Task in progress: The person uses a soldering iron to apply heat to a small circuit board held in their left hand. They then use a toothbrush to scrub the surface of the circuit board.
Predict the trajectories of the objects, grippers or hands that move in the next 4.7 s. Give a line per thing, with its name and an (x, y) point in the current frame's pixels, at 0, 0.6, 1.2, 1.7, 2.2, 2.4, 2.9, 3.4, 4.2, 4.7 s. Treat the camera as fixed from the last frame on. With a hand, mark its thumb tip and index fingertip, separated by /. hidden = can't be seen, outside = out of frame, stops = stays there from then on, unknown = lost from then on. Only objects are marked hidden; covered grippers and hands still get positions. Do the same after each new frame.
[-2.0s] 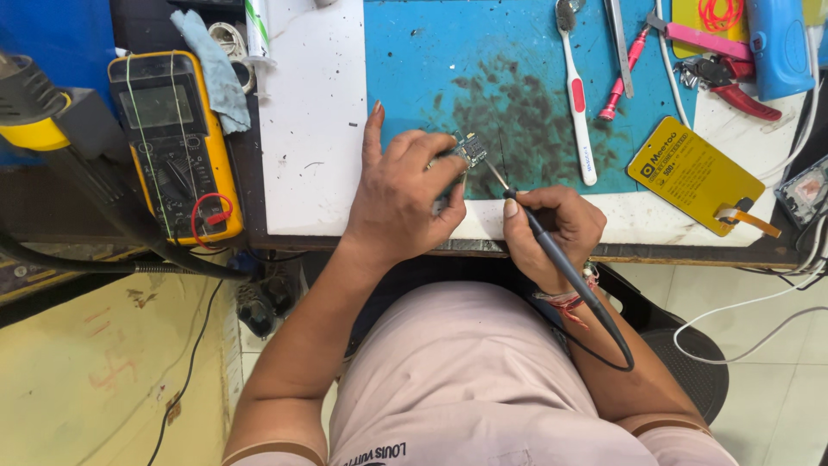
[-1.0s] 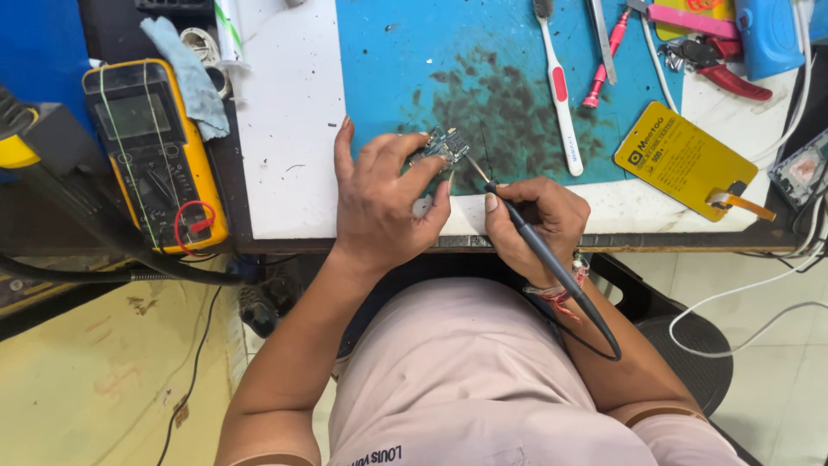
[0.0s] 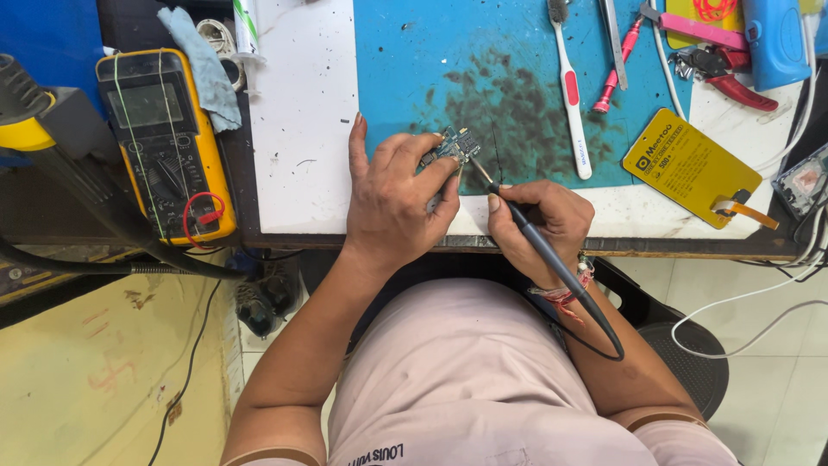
left hand: (454, 183)/(452, 164) (409, 36)/outside (410, 12)/outside (396, 15)/outside (407, 101)/(380, 53) (444, 185)/(430, 132) (447, 188)/(443, 159) stops

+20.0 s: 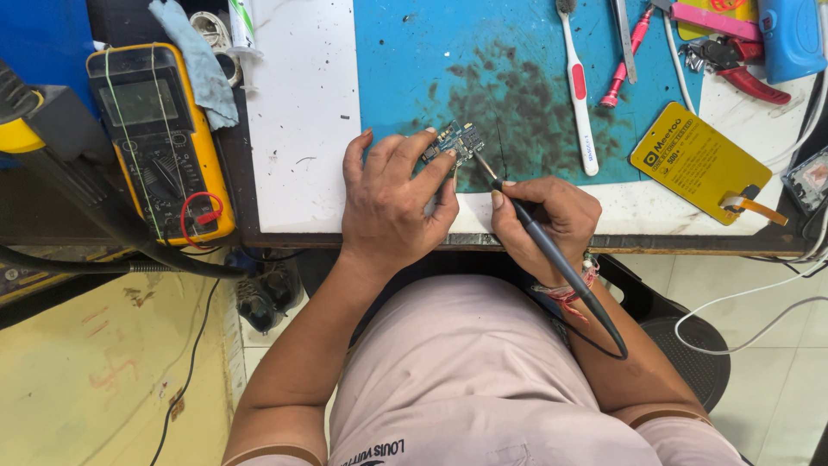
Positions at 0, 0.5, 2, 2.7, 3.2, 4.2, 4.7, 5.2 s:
small circuit board: (454, 145) (454, 145) (467, 169) stops
left hand: (450, 183)/(448, 156) (452, 183)/(448, 156) (472, 206)/(455, 168) stops

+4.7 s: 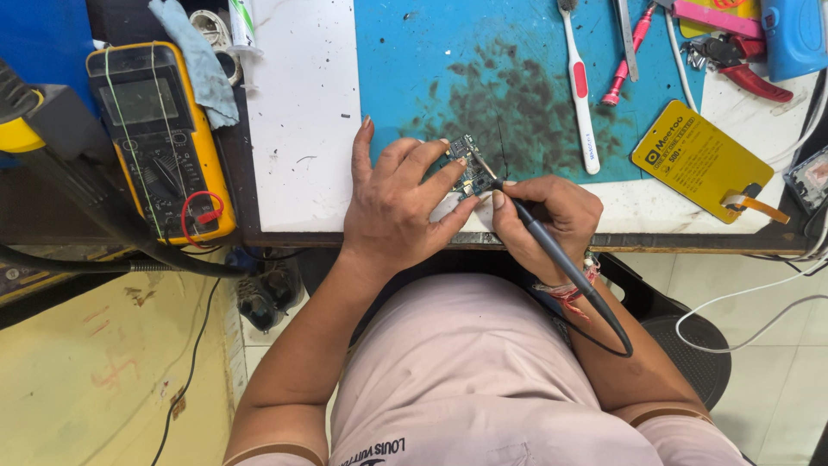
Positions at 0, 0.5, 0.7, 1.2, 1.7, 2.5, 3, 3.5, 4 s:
black soldering iron: (543, 237) (544, 237) (542, 237) (545, 233) (583, 230) (560, 238) stops
small circuit board: (468, 168) (469, 168) (468, 168) (469, 168) (457, 155) stops
left hand: (474, 205)/(457, 169) (473, 204)/(458, 167) (473, 205)/(458, 168) (473, 204)/(458, 167) (456, 195)/(452, 142) (451, 190)/(455, 166) stops
right hand: (501, 191)/(512, 187) (501, 189)/(512, 186) (501, 190)/(512, 186) (506, 187)/(514, 184) (543, 175)/(551, 168) (505, 190)/(518, 184) stops

